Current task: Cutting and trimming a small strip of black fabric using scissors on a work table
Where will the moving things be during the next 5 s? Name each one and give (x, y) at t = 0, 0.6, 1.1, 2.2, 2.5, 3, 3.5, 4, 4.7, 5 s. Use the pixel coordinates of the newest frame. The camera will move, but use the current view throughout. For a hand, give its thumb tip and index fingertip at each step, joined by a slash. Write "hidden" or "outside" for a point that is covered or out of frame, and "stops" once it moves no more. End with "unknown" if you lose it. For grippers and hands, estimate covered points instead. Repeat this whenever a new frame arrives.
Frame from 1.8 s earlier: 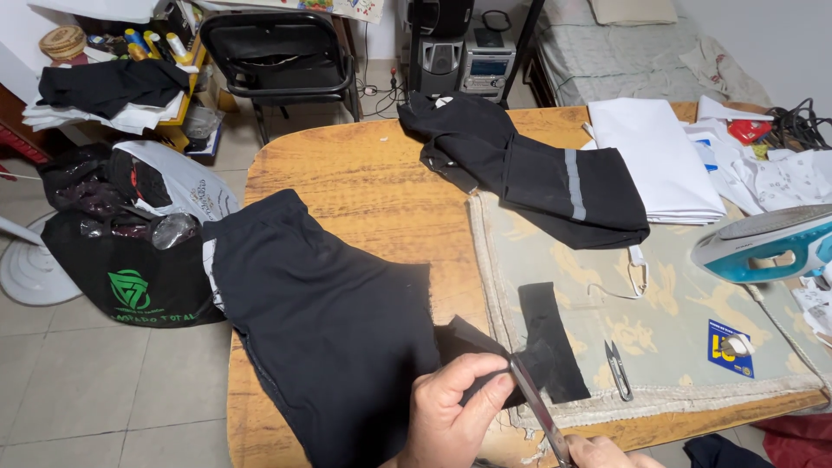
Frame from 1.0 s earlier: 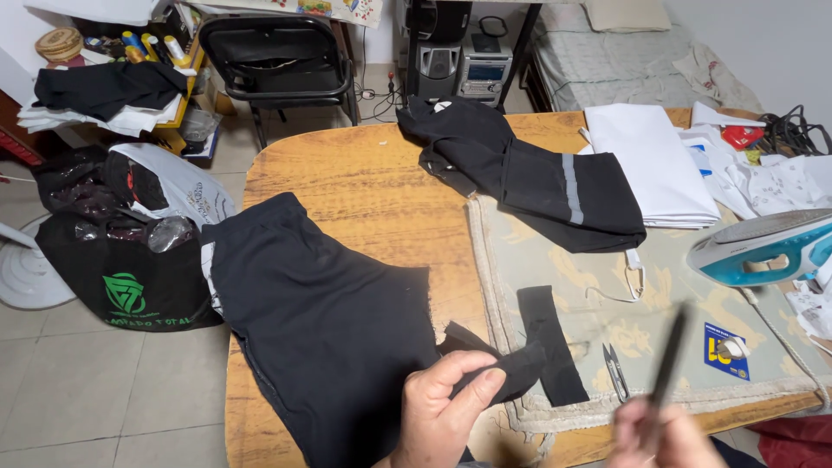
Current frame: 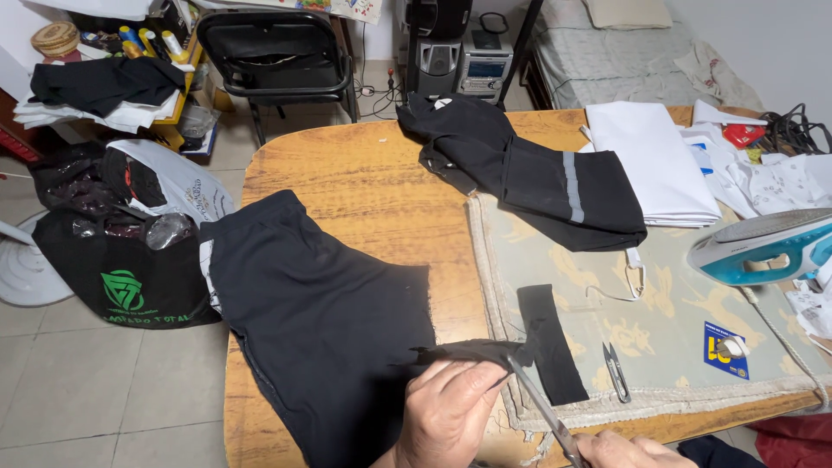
large metal scissors: (554, 423) (556, 421) (607, 410) (585, 383) (580, 377) (555, 330) stops
black fabric piece: (474, 352) (475, 350) (485, 360) (493, 362) (513, 355) (490, 356) (517, 389) (531, 384) (534, 368) (534, 376)
left hand: (504, 372)/(505, 365) (487, 365)/(485, 362) (482, 368)/(492, 371) (478, 347)/(480, 344) (491, 345)/(504, 341) (505, 382)/(510, 338) (524, 368)/(506, 329) (518, 349)/(516, 353) (491, 345)/(464, 365) (483, 353)/(452, 373)
right hand: outside/(563, 455) (572, 467)/outside (560, 467)/(586, 431) unknown

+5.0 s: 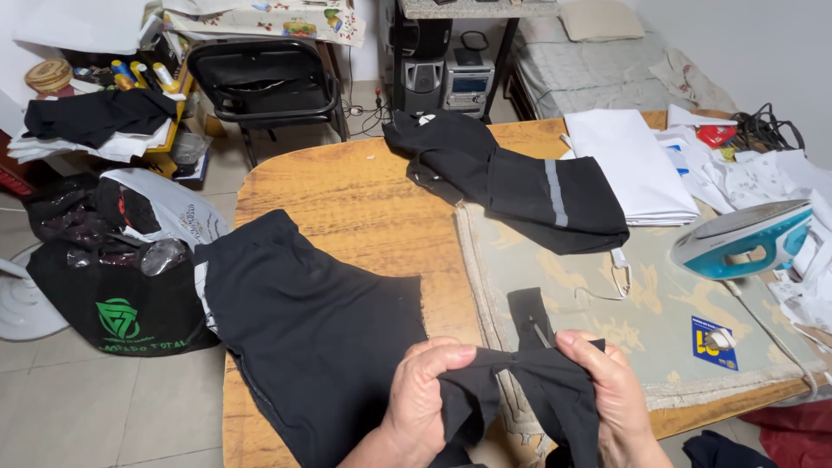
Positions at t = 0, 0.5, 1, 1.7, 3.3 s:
large metal scissors: (539, 334) (539, 334) (539, 334) (553, 359) (540, 425)
black fabric piece: (523, 374) (535, 373) (544, 373) (495, 357) (491, 355)
left hand: (473, 355)/(444, 375) (498, 381)/(489, 354) (511, 362)/(506, 368) (492, 370)/(486, 376) (491, 349)/(500, 344)
right hand: (558, 334)/(569, 355) (556, 320)/(565, 352) (562, 319)/(580, 355) (564, 397)/(570, 381) outside

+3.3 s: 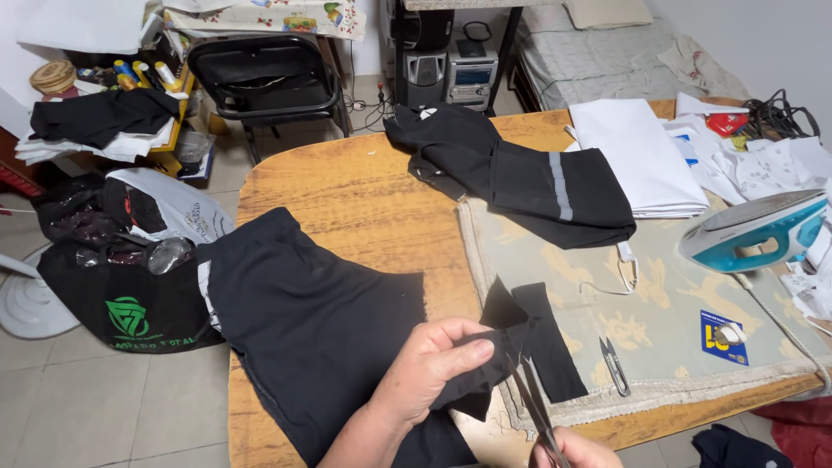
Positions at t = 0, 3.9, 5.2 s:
large metal scissors: (543, 424) (540, 417) (650, 326)
black fabric piece: (491, 354) (502, 397) (433, 385)
left hand: (491, 348)/(500, 342) (512, 374)/(513, 374) (451, 351)/(451, 363)
right hand: outside (529, 466)/outside (597, 359)/(616, 321)

